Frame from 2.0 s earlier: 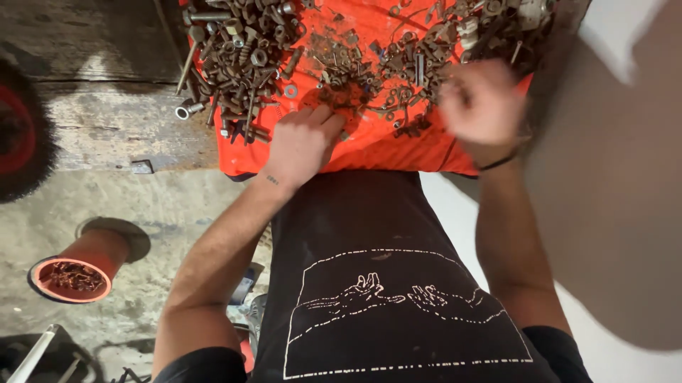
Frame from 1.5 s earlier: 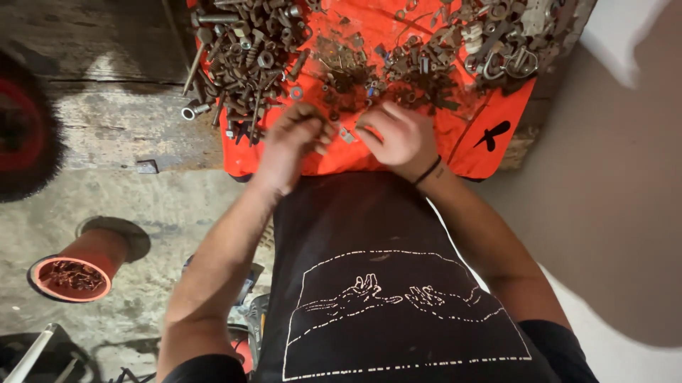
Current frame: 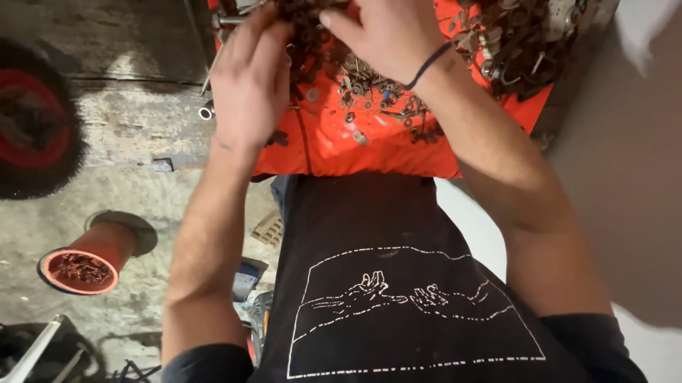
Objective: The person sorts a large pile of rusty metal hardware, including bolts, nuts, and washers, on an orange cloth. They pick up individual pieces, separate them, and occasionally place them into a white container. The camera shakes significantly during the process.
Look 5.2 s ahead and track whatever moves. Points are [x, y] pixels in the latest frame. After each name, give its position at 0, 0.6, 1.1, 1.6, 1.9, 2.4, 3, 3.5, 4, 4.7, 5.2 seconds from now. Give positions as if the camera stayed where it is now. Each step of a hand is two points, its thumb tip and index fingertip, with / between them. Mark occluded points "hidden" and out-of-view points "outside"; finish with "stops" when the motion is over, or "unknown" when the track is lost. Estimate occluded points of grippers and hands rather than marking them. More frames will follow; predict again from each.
left hand: [273, 59]/[286, 33] [343, 115]/[345, 86] [360, 124]/[356, 107] [251, 45]/[241, 38] [246, 33]/[229, 29] [295, 120]/[291, 112] [350, 97]/[347, 78] [354, 102]/[347, 93] [354, 102]/[339, 96] [314, 102]/[313, 94] [293, 14]/outside
right hand: [326, 20]/[341, 5] [366, 97]/[364, 85] [368, 112]/[371, 105] [378, 122]/[378, 112] [351, 94]/[352, 75] [356, 28]/[362, 2] [374, 88]/[372, 76] [368, 104]/[371, 84] [407, 145]/[425, 123] [369, 56]/[377, 15] [434, 109]/[438, 92]

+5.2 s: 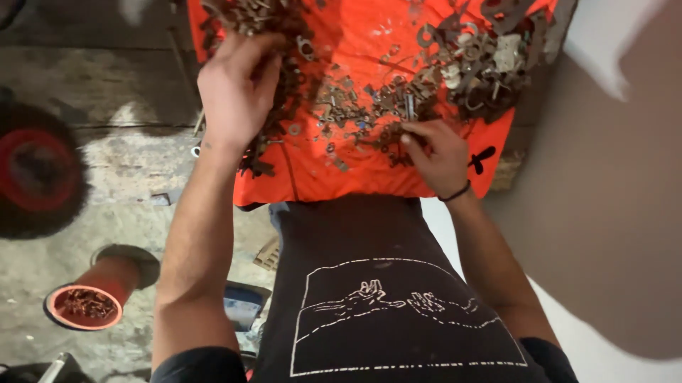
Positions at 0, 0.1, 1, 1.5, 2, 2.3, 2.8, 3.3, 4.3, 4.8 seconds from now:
handful of small rusty nuts and bolts: hidden hidden hidden hidden [351, 159] [330, 150] [339, 154] hidden hidden hidden
left hand: [274, 60]/[278, 39] [299, 89]/[299, 76] [346, 134]/[342, 124] [347, 108]/[348, 102] [347, 140]/[360, 135] [326, 134]/[342, 135] [331, 135]/[351, 137] [242, 51]/[245, 38] [316, 134]/[314, 120] [309, 128]/[304, 121]
right hand: [404, 137]/[407, 122] [396, 136]/[398, 117] [375, 125]/[372, 117] [392, 133]/[396, 122] [369, 147]/[372, 128] [377, 119]/[381, 109] [364, 142]/[362, 131] [343, 122]/[349, 115] [329, 126]/[323, 106] [340, 130]/[343, 123]

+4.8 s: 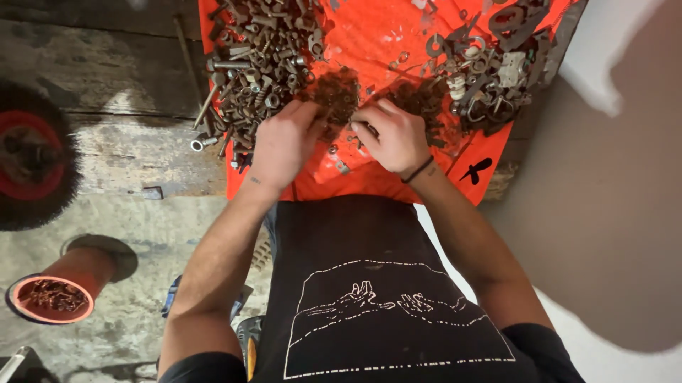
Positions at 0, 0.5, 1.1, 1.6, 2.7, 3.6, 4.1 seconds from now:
left hand: [323, 122]/[318, 115] [330, 128]/[327, 117] [317, 115]/[316, 103] [337, 136]/[328, 130] [372, 187]/[395, 181] [277, 88]/[274, 71] [333, 125]/[328, 110]
right hand: [355, 125]/[358, 119] [362, 139]/[363, 134] [364, 145]/[368, 139] [356, 127]/[363, 118] [381, 196]/[399, 180] [373, 119]/[373, 113] [365, 43]/[352, 31]

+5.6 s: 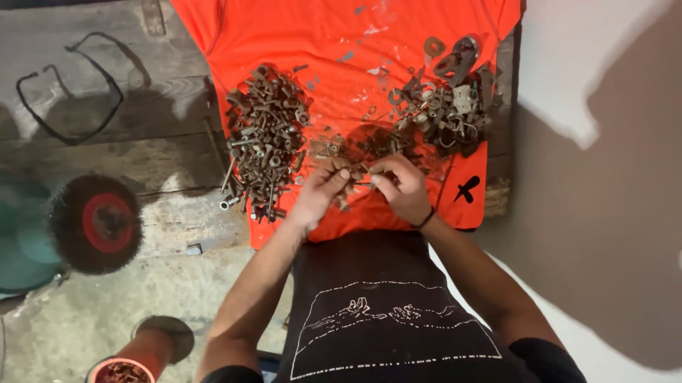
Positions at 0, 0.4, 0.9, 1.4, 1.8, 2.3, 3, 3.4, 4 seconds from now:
left hand: [347, 172]/[350, 174] [351, 181]/[357, 178] [309, 163]/[308, 154] [238, 130]/[231, 117] [271, 177]/[269, 165] [350, 186]/[361, 182] [266, 163]/[263, 148] [305, 187]/[303, 175] [333, 187]/[324, 172]
right hand: [373, 177]/[372, 171] [366, 186]/[370, 180] [378, 189]/[373, 180] [377, 165]/[374, 155] [360, 161]/[358, 152] [362, 186]/[357, 169] [386, 146]/[388, 140] [441, 131]/[444, 124] [347, 183]/[342, 173]

